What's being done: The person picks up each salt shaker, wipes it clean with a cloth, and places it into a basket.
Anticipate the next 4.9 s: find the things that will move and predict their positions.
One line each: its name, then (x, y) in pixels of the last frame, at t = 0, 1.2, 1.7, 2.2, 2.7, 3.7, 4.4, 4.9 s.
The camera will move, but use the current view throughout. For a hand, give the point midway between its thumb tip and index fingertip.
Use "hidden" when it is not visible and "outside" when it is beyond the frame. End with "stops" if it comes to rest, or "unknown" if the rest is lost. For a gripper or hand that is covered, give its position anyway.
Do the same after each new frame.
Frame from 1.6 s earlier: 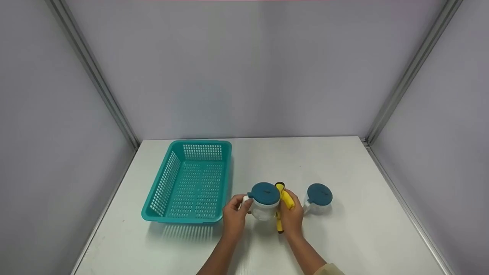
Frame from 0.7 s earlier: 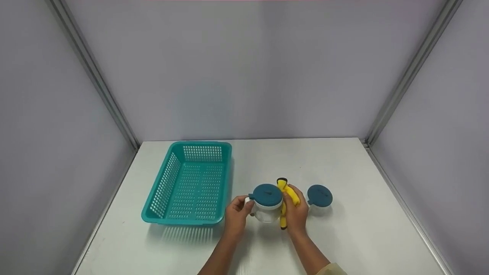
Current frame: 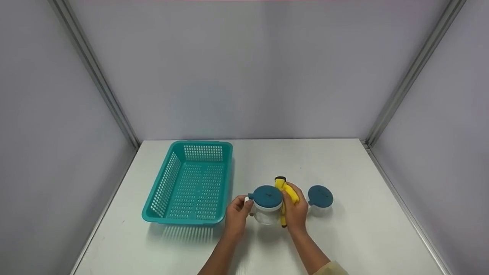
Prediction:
clear salt shaker with teal lid: (267, 204) (258, 206) (258, 207) (257, 207) (258, 207) (259, 207) (260, 210) (262, 210)
yellow cloth with black trim: (286, 196) (276, 193) (274, 192) (272, 192) (272, 192) (280, 193) (264, 197) (268, 188)
left hand: (251, 199) (242, 197) (241, 197) (241, 197) (243, 198) (244, 199) (250, 203) (251, 204)
right hand: (285, 187) (273, 195) (271, 198) (270, 201) (272, 197) (280, 191) (263, 199) (268, 188)

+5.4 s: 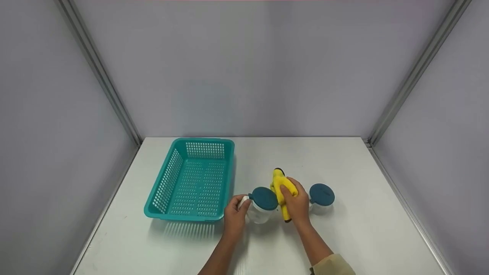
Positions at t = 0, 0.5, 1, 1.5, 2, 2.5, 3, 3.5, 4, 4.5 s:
clear salt shaker with teal lid: (261, 205) (261, 200) (265, 200) (262, 198) (258, 199) (262, 189) (264, 189) (263, 187) (261, 183) hidden
yellow cloth with black trim: (283, 190) (284, 193) (286, 191) (280, 192) (268, 197) (256, 202) (251, 201) (251, 198) (254, 196) (255, 193)
right hand: (284, 181) (288, 185) (288, 185) (278, 191) (265, 200) (255, 206) (250, 205) (250, 201) (252, 199) (253, 196)

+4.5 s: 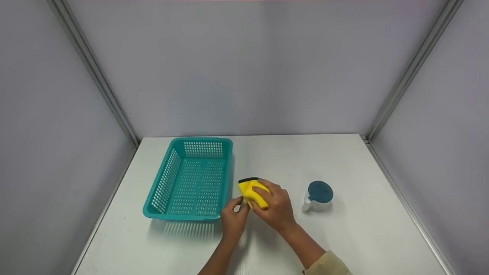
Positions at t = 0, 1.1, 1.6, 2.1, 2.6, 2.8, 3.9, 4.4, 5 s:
clear salt shaker with teal lid: hidden hidden (251, 199) (248, 200) (259, 196) (259, 194) (259, 193) (256, 187) (258, 187)
yellow cloth with black trim: (254, 192) (253, 189) (255, 186) (249, 185) (262, 179) (267, 177) (276, 183) (264, 193) (255, 205)
right hand: (252, 195) (251, 191) (254, 186) (248, 186) (261, 176) (267, 173) (275, 184) (260, 197) (250, 209)

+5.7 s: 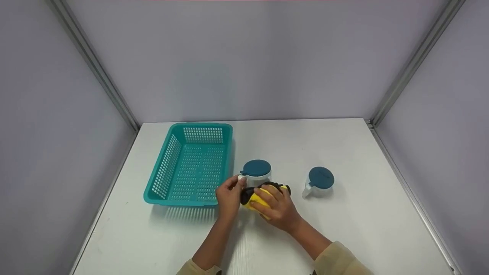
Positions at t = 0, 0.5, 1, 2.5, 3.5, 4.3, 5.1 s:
yellow cloth with black trim: (259, 196) (265, 191) (270, 182) (256, 195) (260, 198) (277, 184) (285, 180)
right hand: (252, 205) (259, 201) (263, 189) (251, 196) (254, 199) (278, 180) (289, 172)

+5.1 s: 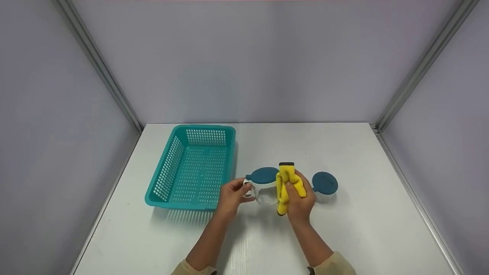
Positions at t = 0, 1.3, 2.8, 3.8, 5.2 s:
clear salt shaker with teal lid: (265, 186) (271, 178) (266, 170) (264, 168) (256, 165)
yellow cloth with black trim: (288, 186) (281, 197) (285, 188) (278, 191) (274, 191)
left hand: (250, 181) (253, 178) (250, 174) (249, 174) (240, 171)
right hand: (291, 177) (284, 183) (290, 176) (285, 177) (275, 185)

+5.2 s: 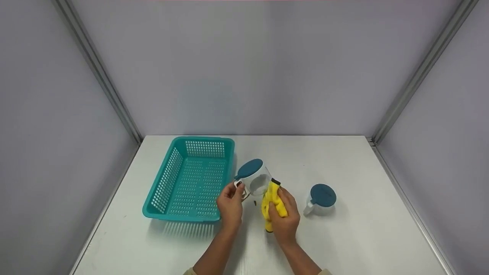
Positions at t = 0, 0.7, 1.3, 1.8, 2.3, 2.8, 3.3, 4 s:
clear salt shaker with teal lid: (254, 176) (257, 182) (260, 186) (256, 187) (255, 190) (255, 194) (250, 196) (248, 192)
yellow cloth with black trim: (273, 203) (261, 210) (262, 204) (266, 201) (271, 200) (277, 197) (268, 202) (254, 212)
right hand: (273, 196) (258, 213) (258, 207) (263, 203) (270, 201) (275, 198) (266, 204) (250, 218)

